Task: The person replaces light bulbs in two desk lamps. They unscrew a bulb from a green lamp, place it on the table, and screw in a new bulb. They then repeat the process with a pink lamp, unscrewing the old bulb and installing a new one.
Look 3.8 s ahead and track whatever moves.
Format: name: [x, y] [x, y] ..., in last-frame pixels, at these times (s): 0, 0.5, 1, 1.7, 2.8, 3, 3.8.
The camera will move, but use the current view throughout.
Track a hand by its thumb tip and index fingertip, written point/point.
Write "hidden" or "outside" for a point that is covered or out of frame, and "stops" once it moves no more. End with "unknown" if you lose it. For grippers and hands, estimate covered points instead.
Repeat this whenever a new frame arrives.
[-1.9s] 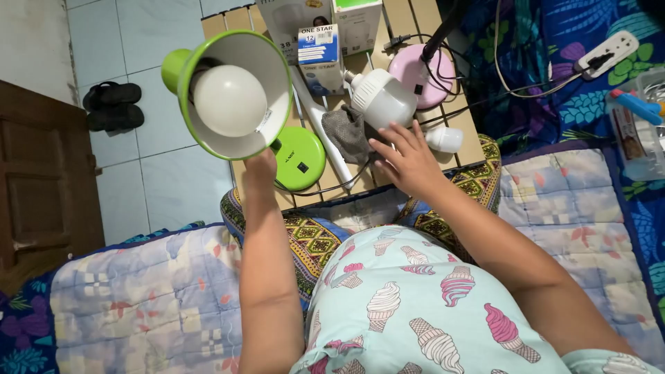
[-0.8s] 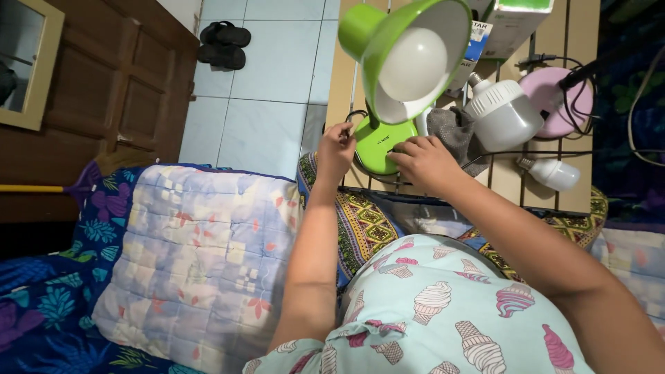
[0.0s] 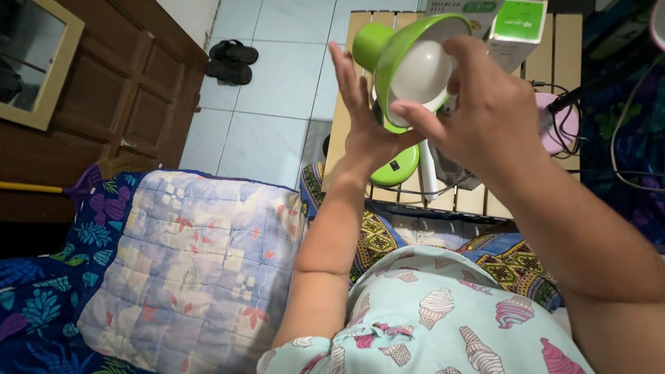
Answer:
round white bulb: [421, 71] [423, 74] [423, 80] [421, 77] [435, 86] [435, 84] [438, 77]
left hand: [435, 128]/[340, 56] [431, 113]/[384, 46] [433, 117]/[381, 51] [435, 119]/[381, 44] [438, 125]/[389, 50] [440, 126]/[390, 50] [426, 112]/[391, 54]
right hand: [403, 110]/[452, 50] [403, 108]/[445, 54] [434, 115]/[416, 61] [421, 119]/[436, 49] [446, 112]/[436, 66] [443, 117]/[421, 75] [440, 125]/[425, 87]

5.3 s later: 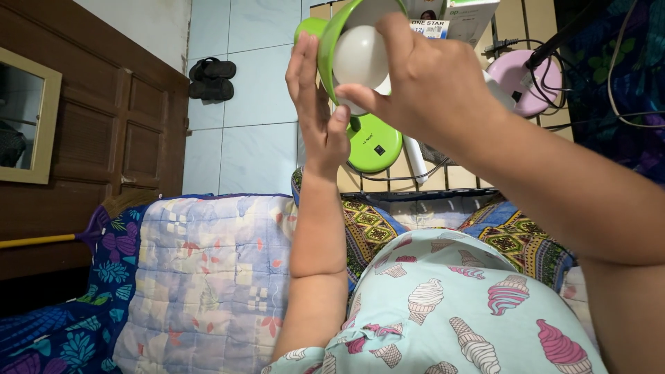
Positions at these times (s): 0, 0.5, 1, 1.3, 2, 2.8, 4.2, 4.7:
green desk lamp: [351, 60] [347, 59] [346, 59] [343, 59] [339, 54] [351, 56] [338, 51] [362, 26]
round white bulb: [359, 57] [358, 63] [359, 55] [358, 61] [370, 27] stops
left hand: [347, 104]/[312, 48] [341, 106]/[310, 50] [341, 110]/[310, 49] [341, 110]/[311, 51] [367, 100]/[313, 53] [318, 114]/[278, 70] [304, 155]/[308, 149] [428, 175]/[426, 171]
right hand: [351, 99]/[383, 29] [372, 94]/[355, 37] [350, 96]/[369, 21] [364, 93]/[350, 33] [386, 161]/[379, 139] [385, 157]/[376, 142] [335, 132]/[323, 106] [608, 114]/[615, 94]

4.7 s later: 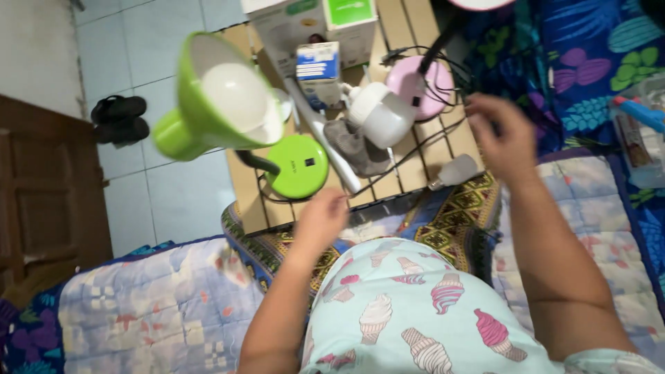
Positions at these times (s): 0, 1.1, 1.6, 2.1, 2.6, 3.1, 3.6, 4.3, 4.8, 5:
green desk lamp: [220, 102] [220, 102] [220, 102] [220, 102] [220, 102] [220, 102] [220, 102] [220, 102] [220, 102] [202, 114]
round white bulb: [231, 96] [231, 96] [231, 96] [231, 96] [231, 96] [231, 96] [231, 96] [231, 96] [231, 96] [219, 111]
small white LED bulb: [455, 171] [429, 126] [418, 126] stops
white power strip: hidden hidden hidden [480, 128] [536, 60] [600, 42] [601, 35] [652, 22] stops
left hand: [344, 200]/[342, 195] [454, 150]/[449, 148] [462, 158]/[464, 152] [442, 193]/[453, 188] [458, 174]/[459, 165] [455, 150]/[454, 148] [453, 146]/[453, 142] [427, 160]/[428, 141] [302, 142]/[160, 124] [265, 146]/[141, 116]
right hand: [473, 118]/[473, 100] [440, 135]/[437, 105] [456, 119]/[460, 127] [467, 136]/[469, 144] [544, 73]/[539, 63] [606, 32]/[606, 24] [593, 46]/[597, 36] [569, 61]/[576, 64] [271, 83]/[251, 56] [201, 110]/[210, 87]

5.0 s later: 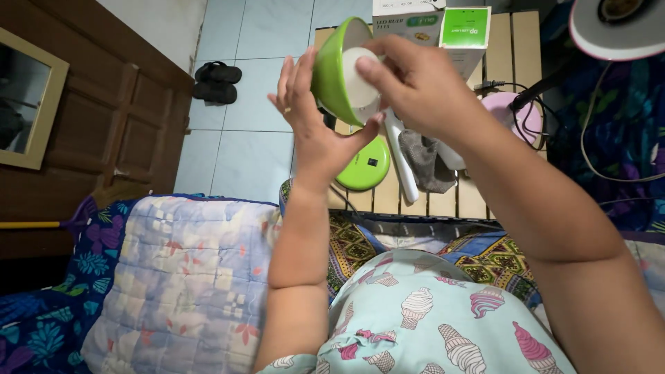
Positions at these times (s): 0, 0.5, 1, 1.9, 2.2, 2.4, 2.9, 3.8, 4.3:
green desk lamp: [343, 77] [326, 88] [324, 91] [319, 91] [319, 90] [319, 91] [326, 83] stops
round white bulb: [359, 77] [335, 92] [332, 97] [329, 95] [333, 95] [347, 97] [402, 177] [387, 190] [389, 191]
blue and white One Star bulb box: [452, 54] [452, 54] [452, 54] [452, 54] [452, 54] [452, 54] [452, 54] [452, 54] [398, 77]
left hand: [385, 118]/[312, 60] [348, 136]/[304, 56] [338, 137]/[302, 61] [331, 142]/[301, 59] [331, 140]/[299, 58] [333, 143]/[300, 59] [324, 156]/[266, 73] [374, 181]/[376, 171] [423, 100]/[381, 77]
right hand: [360, 67]/[364, 54] [318, 111]/[336, 59] [326, 132]/[327, 69] [343, 123]/[306, 91] [347, 129]/[313, 125] [360, 129]/[322, 125] [395, 201]/[405, 163] [381, 218]/[394, 180] [403, 80]/[399, 55]

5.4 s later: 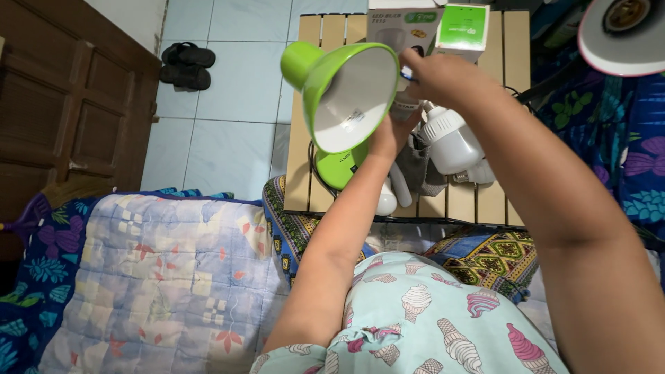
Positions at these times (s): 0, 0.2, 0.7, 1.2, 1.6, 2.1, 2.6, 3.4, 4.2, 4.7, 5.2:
green desk lamp: [345, 93] [345, 93] [345, 93] [345, 93] [345, 93] [345, 93] [345, 93] [354, 103] [358, 101] [356, 101] [352, 100]
large white cylindrical LED bulb: hidden hidden hidden hidden hidden [467, 80] [488, 144] [380, 112] [379, 112] [375, 109] [368, 116]
blue and white One Star bulb box: [408, 89] [408, 88] [412, 84] [412, 81] [411, 75] [406, 74] [420, 98] hidden hidden hidden hidden
left hand: [422, 110]/[399, 89] [420, 112]/[395, 89] [422, 113]/[394, 88] [421, 110]/[393, 91] [421, 114]/[395, 90] [424, 114]/[392, 98] [364, 164]/[357, 156] [298, 84]/[301, 52] [299, 83]/[304, 51] [303, 84]/[304, 52] [308, 89]/[298, 50]
right hand: [412, 90]/[408, 62] [431, 90]/[412, 42] [436, 78]/[423, 57] [424, 95]/[426, 82] [412, 98]/[402, 70] [478, 114]/[490, 46] [497, 181]/[537, 115] [381, 147]/[381, 102] [386, 147]/[374, 105] [360, 149]/[384, 80] [364, 157]/[378, 93]

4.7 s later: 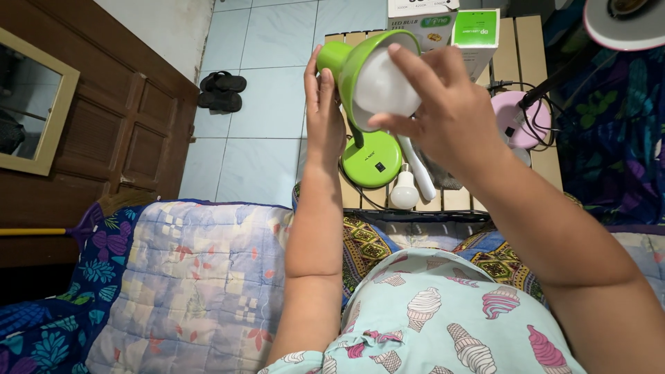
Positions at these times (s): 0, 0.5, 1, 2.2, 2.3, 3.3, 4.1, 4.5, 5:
left hand: [322, 72]/[323, 46] [326, 75]/[317, 46] [351, 118]/[303, 47] [349, 117]/[312, 43] [350, 117]/[313, 42] [375, 120]/[317, 51] [385, 123]/[317, 53] [378, 123]/[318, 54] [370, 126]/[318, 53]
right hand: [375, 124]/[394, 54] [379, 130]/[389, 65] [380, 122]/[408, 59] [393, 125]/[379, 68] [385, 119]/[405, 63] [402, 120]/[379, 77] [390, 123]/[382, 76] [386, 110]/[416, 77] [399, 126]/[370, 92]

